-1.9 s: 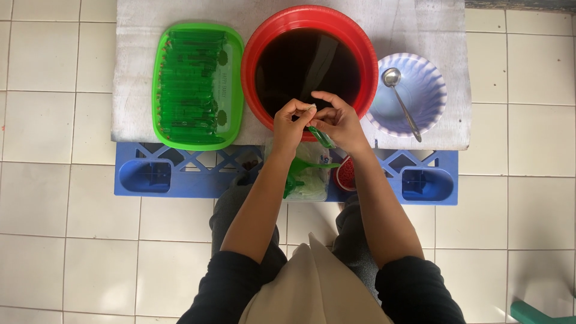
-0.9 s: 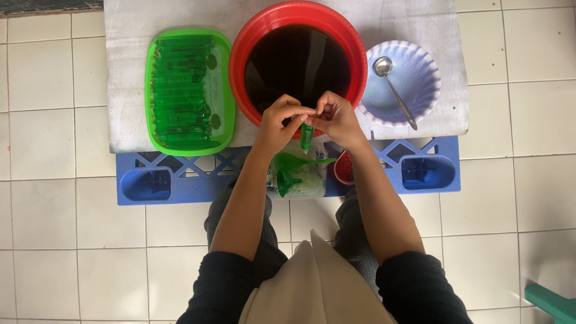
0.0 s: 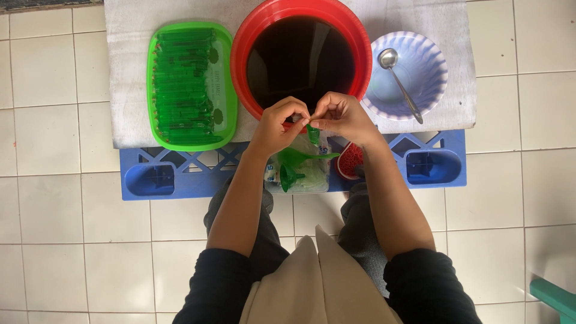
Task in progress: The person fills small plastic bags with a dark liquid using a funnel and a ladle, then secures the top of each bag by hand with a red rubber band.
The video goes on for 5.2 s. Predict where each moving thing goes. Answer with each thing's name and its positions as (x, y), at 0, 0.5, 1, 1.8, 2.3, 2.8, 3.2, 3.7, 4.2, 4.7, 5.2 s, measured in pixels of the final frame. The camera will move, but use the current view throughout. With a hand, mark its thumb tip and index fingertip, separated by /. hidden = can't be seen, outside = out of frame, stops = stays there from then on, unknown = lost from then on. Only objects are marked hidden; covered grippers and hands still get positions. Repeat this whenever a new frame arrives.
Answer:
small plastic bag of green liquid: (313, 134) (310, 126) (312, 131) (307, 123) (307, 123) (303, 129) (305, 124) (304, 129) stops
red rubber band: hidden hidden hidden hidden hidden hidden hidden hidden hidden (298, 119) (298, 107)
left hand: (309, 119)/(309, 120) (308, 110)/(311, 111) (307, 118)/(312, 111) (311, 109)/(311, 109) (309, 111)/(310, 105) (312, 109)/(305, 113) (301, 109)/(298, 113) (296, 126)/(297, 124) (300, 111)/(304, 118) (296, 103)/(297, 109) (290, 101)/(284, 66)
right hand: (308, 126)/(317, 115) (311, 120)/(318, 112) (308, 123)/(317, 117) (311, 115)/(314, 106) (310, 111)/(327, 111) (309, 114)/(318, 108) (308, 114)/(305, 109) (310, 125)/(306, 122) (313, 117)/(310, 114) (310, 119)/(306, 119) (309, 120)/(308, 116)

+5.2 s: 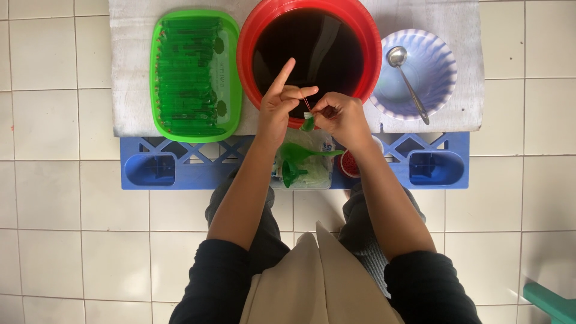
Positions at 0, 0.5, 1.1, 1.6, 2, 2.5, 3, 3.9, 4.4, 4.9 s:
small plastic bag of green liquid: (308, 122) (311, 121) (312, 126) (314, 129) (313, 132) (304, 143) (302, 115) (318, 119) (317, 108) (315, 106)
red rubber band: (306, 103) (308, 105) (313, 114) (311, 113) (310, 111) (308, 108) (307, 106) (320, 100) hidden hidden
left hand: (298, 96)/(294, 60) (312, 103)/(303, 77) (320, 122)/(316, 81) (323, 126)/(322, 97) (327, 126)/(322, 89) (321, 134)/(319, 95) (308, 101)/(292, 89) (321, 103)/(305, 104) (328, 108)/(312, 88) (328, 106)/(312, 95)
right hand: (316, 116)/(315, 113) (318, 112)/(313, 103) (313, 118)/(324, 109) (315, 119)/(324, 99) (320, 121)/(312, 116) (315, 121)/(308, 120) (317, 106)/(315, 109) (325, 93)/(321, 80) (323, 93)/(323, 89) (320, 99)/(322, 97)

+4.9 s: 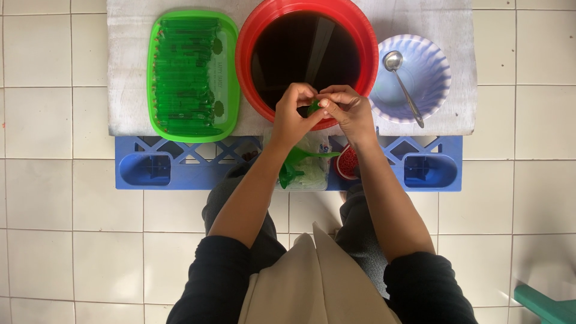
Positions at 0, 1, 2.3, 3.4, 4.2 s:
small plastic bag of green liquid: (314, 107) (318, 130) (321, 118) (317, 109) (315, 114)
left hand: (327, 107)/(312, 95) (317, 108)/(329, 103) (326, 104)/(323, 101) (314, 97)/(317, 98) (306, 90)/(307, 91)
right hand: (320, 100)/(321, 98) (317, 115)/(319, 108) (319, 98)/(325, 100) (319, 99)/(325, 101) (324, 93)/(328, 100)

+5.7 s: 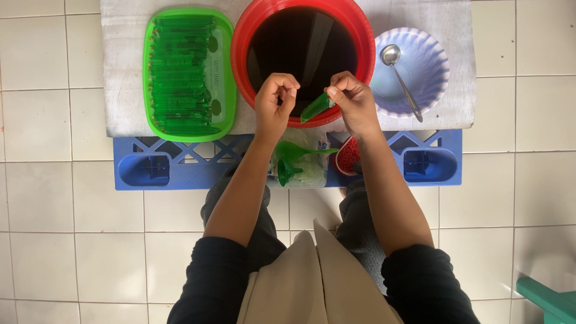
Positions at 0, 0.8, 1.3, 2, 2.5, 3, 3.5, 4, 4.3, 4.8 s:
small plastic bag of green liquid: (317, 107) (320, 119) (321, 107) (319, 118) (320, 111) (314, 122) (319, 121) (320, 127) stops
red rubber band: hidden hidden (321, 92) hidden hidden hidden (311, 107) (311, 105) stops
left hand: (294, 86)/(294, 90) (324, 102)/(320, 105) (317, 97)/(316, 99) (322, 98)/(322, 100) (313, 101)/(313, 107) (312, 104)/(308, 106) (305, 113)/(291, 97) (305, 124)/(294, 104) (309, 117)/(298, 99) (303, 92)/(308, 90)
right hand: (327, 89)/(333, 98) (321, 94)/(328, 101) (324, 90)/(331, 98) (320, 91)/(326, 99) (316, 95)/(323, 102) (314, 94)/(321, 104) (315, 94)/(321, 104) (310, 99)/(314, 108) (305, 105)/(311, 112) (307, 109)/(313, 102)

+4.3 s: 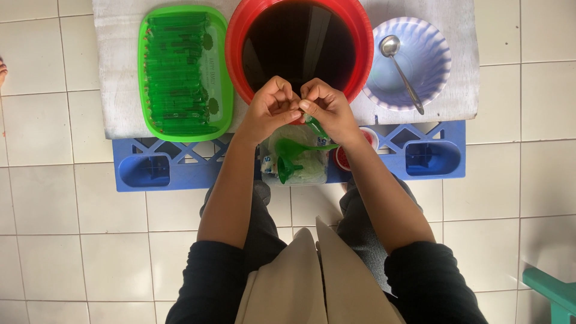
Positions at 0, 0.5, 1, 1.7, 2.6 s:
red rubber band: (305, 101) (304, 99) (299, 106) (295, 90) (312, 97)
left hand: (304, 116)/(291, 98) (297, 90)/(301, 88) (296, 106)/(290, 119) (292, 93)/(309, 84) (314, 102)/(318, 90)
right hand: (300, 103)/(307, 110) (302, 107)/(308, 100) (302, 101)/(307, 96) (300, 103)/(302, 99) (308, 104)/(325, 100)

